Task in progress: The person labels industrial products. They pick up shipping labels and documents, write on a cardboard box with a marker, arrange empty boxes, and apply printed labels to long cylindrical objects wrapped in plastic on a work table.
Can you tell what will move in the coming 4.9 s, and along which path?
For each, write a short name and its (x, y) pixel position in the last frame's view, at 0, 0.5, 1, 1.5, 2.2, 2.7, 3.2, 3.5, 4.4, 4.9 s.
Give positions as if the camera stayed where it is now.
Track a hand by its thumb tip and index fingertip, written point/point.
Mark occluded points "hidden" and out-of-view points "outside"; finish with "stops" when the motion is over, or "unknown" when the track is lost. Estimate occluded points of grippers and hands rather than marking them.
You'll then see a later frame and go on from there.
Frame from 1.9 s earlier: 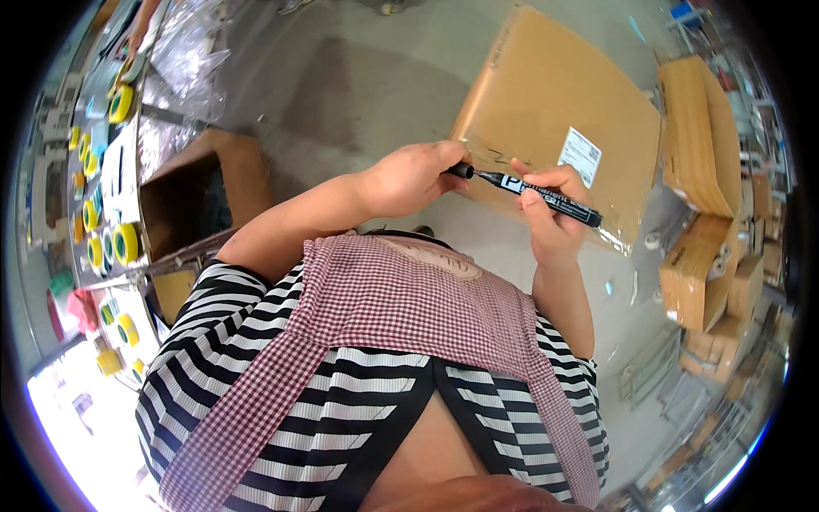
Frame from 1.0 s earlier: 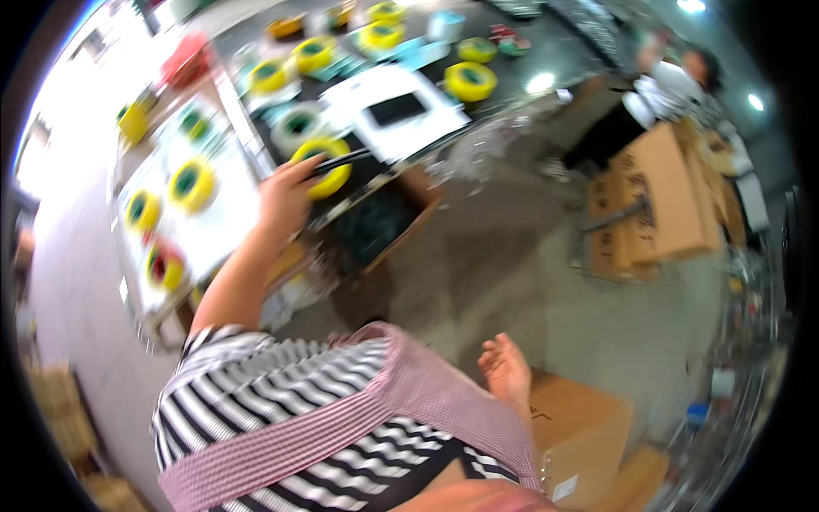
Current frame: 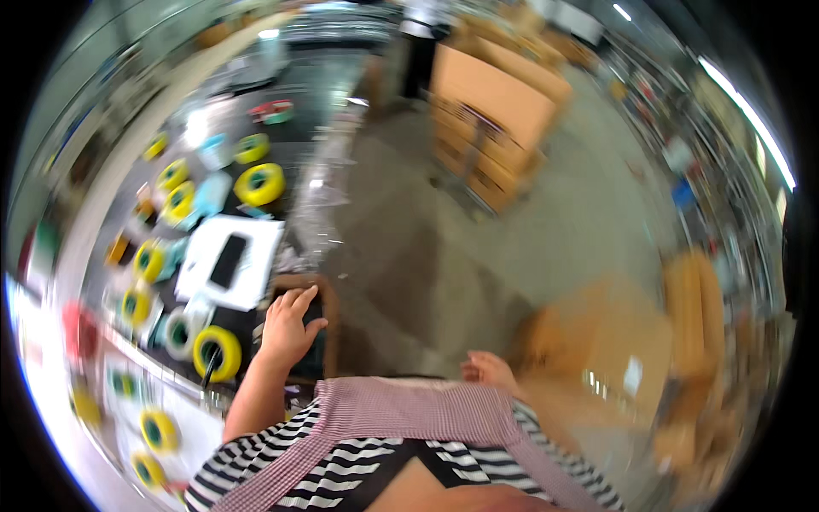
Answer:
large cardboard box with white label: (599, 358) (607, 346) (611, 351) (625, 356) (627, 341) (638, 275) (638, 209) (637, 184) (623, 144) (633, 140)
left hand: (321, 326)/(311, 292) (444, 306)/(452, 281) (484, 276)/(483, 259) (507, 211)/(510, 206) (547, 194)/(548, 197) (573, 179)/(571, 182) (604, 140)/(604, 139) (588, 133)/(585, 132) (539, 91)/(537, 91) (573, 85)/(571, 85)
right hand: (474, 357)/(470, 356) (602, 296)/(611, 295) (598, 282)/(603, 285) (604, 304)/(609, 313) (652, 334)/(654, 337) (666, 270)/(669, 276) (670, 208)/(674, 213) (664, 181)/(668, 184) (635, 138)/(640, 140) (632, 135)/(635, 139)

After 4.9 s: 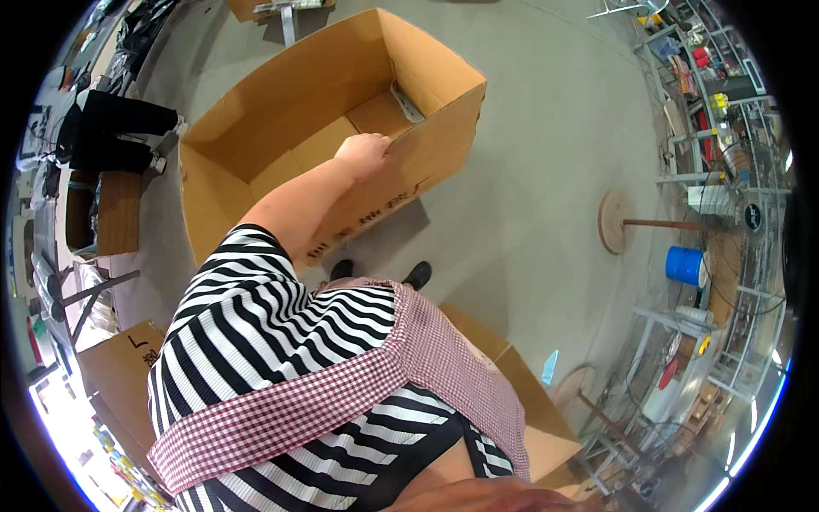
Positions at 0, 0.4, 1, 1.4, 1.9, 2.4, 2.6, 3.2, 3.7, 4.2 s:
large cardboard box with white label: (518, 390) (551, 399) (562, 369) (542, 299) (327, 186) (287, 132) (287, 134) (285, 132) (276, 115) (276, 115)
open cardboard box with blue paper scraps: (326, 141) (450, 97) (569, 132) stops
left hand: (387, 157)/(382, 151) (574, 135)/(573, 132) (478, 272)/(491, 259) (397, 263)/(414, 226) (205, 230)/(194, 227) (269, 199)/(254, 183) (272, 190)/(240, 190) (270, 192)/(257, 194) (266, 169)/(278, 188) (245, 310)/(247, 313)
right hand: (500, 409)/(505, 415) (521, 393)/(523, 397) (562, 367)/(564, 374) (548, 363)/(562, 370) (460, 393)/(474, 393) (379, 222)/(393, 182) (407, 160)/(434, 159) (404, 137)/(404, 138) (350, 124)/(365, 95) (309, 202)/(303, 186)

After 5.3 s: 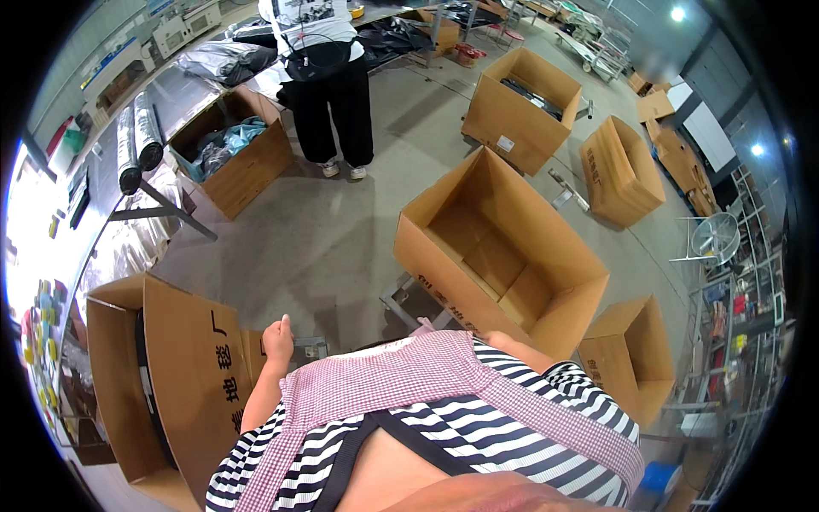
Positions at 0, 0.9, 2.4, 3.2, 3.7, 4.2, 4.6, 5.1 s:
black roll wrapped in clear plastic: (127, 147) (127, 147) (127, 147) (127, 147) (127, 147) (134, 142) (151, 124) (153, 128)
black roll wrapped in clear plastic: (147, 131) (147, 131) (147, 131) (145, 128) (162, 119) (170, 104) (173, 103) (173, 110)
left hand: (288, 318)/(290, 336) (245, 235)/(248, 257) (104, 314)/(109, 319) (119, 318)/(123, 322) (119, 198)/(120, 193) (142, 157)/(135, 150) (158, 138)/(157, 128) (154, 142)/(153, 131)
right hand: (480, 349)/(483, 342) (387, 193)/(385, 189) (117, 155)/(109, 158) (149, 145)/(158, 119) (180, 126)/(191, 128) (202, 108)/(199, 115) (210, 107)/(207, 115) (239, 178)/(240, 182)

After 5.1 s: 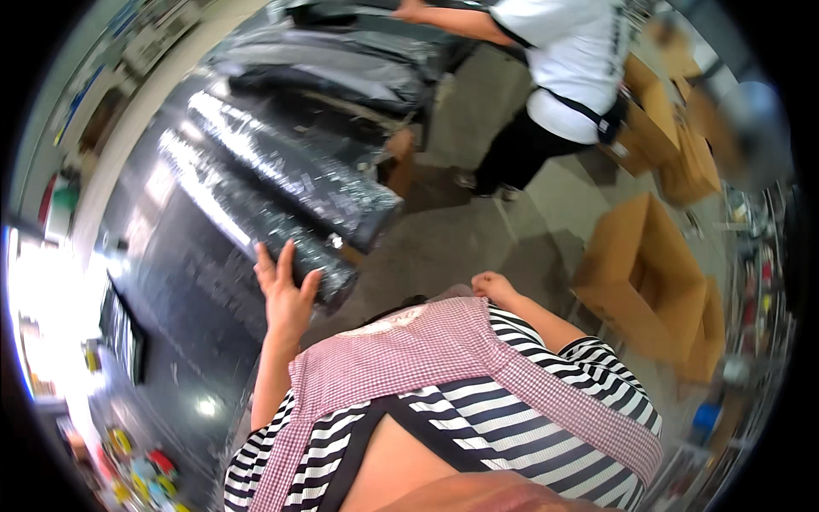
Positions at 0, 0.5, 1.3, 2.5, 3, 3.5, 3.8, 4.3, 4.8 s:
black roll wrapped in clear plastic: (250, 218) (135, 378) stops
label strip with blue backing: hidden hidden hidden (162, 510) (162, 510) (158, 509) (160, 504) outside (143, 497)
left hand: (316, 274)/(291, 246) (500, 237)/(498, 210) (553, 275)/(543, 258) (310, 498)/(303, 499) outside (168, 498)/(162, 492) (168, 498)/(169, 497) (157, 511)/(158, 511) (171, 493)/(163, 483)
right hand: (474, 280)/(472, 283) (571, 309)/(574, 308) (563, 213)/(560, 209) (258, 416)/(246, 415) (222, 436)/(213, 437) (211, 442)/(198, 435) (212, 442)/(200, 433) (203, 446)/(191, 441) (151, 482)/(147, 475)

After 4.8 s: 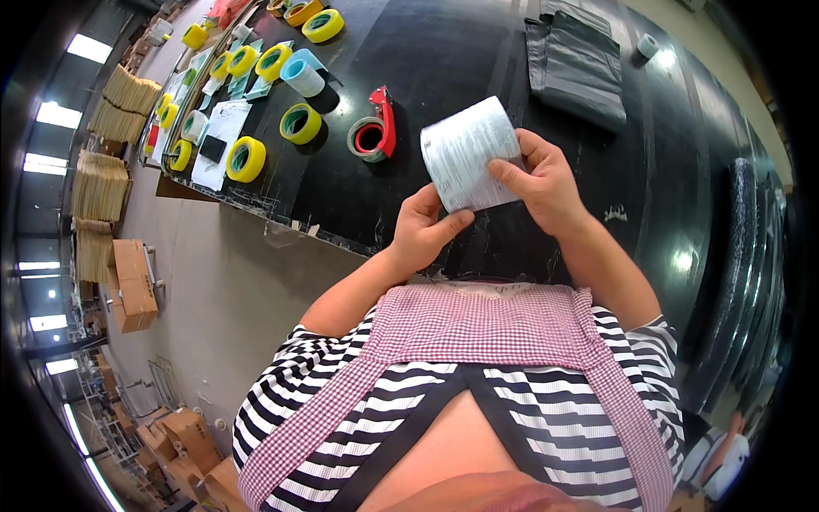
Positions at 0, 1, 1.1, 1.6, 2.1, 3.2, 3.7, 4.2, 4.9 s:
label strip with blue backing: (473, 155) (512, 194) (516, 194) (550, 234) (612, 281) (692, 411) (706, 384) (709, 355) (725, 378)
left hand: (466, 212)/(463, 178) (433, 180)/(437, 161) (430, 179)/(432, 160) (417, 207)/(452, 151) (585, 251)/(584, 238) (674, 406)/(678, 397) (678, 383)/(683, 375) (677, 355)/(679, 338) (711, 368)/(714, 360)
right hand: (492, 168)/(483, 143) (566, 220)/(559, 170) (580, 218)/(573, 171) (610, 232)/(609, 179) (652, 249)/(673, 217) (677, 400)/(685, 395) (683, 379)/(693, 375) (686, 353)/(696, 348) (722, 373)/(726, 368)

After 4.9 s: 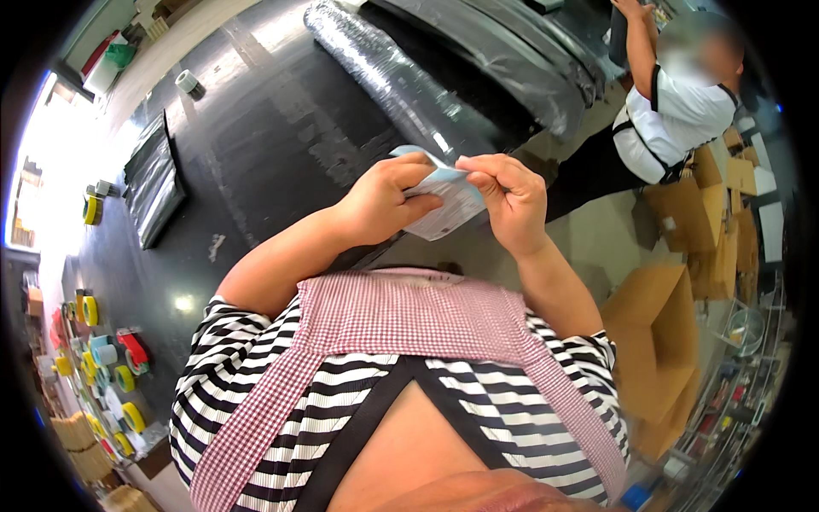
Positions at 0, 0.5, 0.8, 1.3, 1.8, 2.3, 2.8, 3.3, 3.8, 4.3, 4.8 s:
label strip with blue backing: (439, 195) (475, 126) (503, 118) (514, 118) (573, 108) (567, 115) (568, 113) (568, 114) (562, 102) (565, 70) (564, 77)
white printed label: hidden hidden (559, 89) (557, 70) outside (489, 22) (490, 26) (489, 26) (498, 28) stops
white printed label: hidden (465, 143) (493, 138) (498, 138) (567, 113) (564, 123) (564, 121) (565, 122) (562, 110) (564, 73) (564, 77)
left hand: (434, 205)/(431, 191) (468, 128)/(458, 122) (497, 121)/(485, 115) (500, 123)/(490, 117) (568, 100)/(558, 93) (563, 116)/(558, 118) (564, 116)/(558, 116) (564, 114)/(558, 116) (561, 99)/(554, 100) (564, 60)/(552, 59) (552, 65)/(546, 64)
right hand: (466, 178)/(465, 164) (573, 80)/(559, 91) (534, 129)/(539, 81) (554, 86)/(547, 89) outside (493, 35)/(482, 22) (492, 37)/(481, 32) (473, 55)/(455, 36) (504, 40)/(496, 33) (572, 72)/(566, 52) (570, 65)/(566, 64)

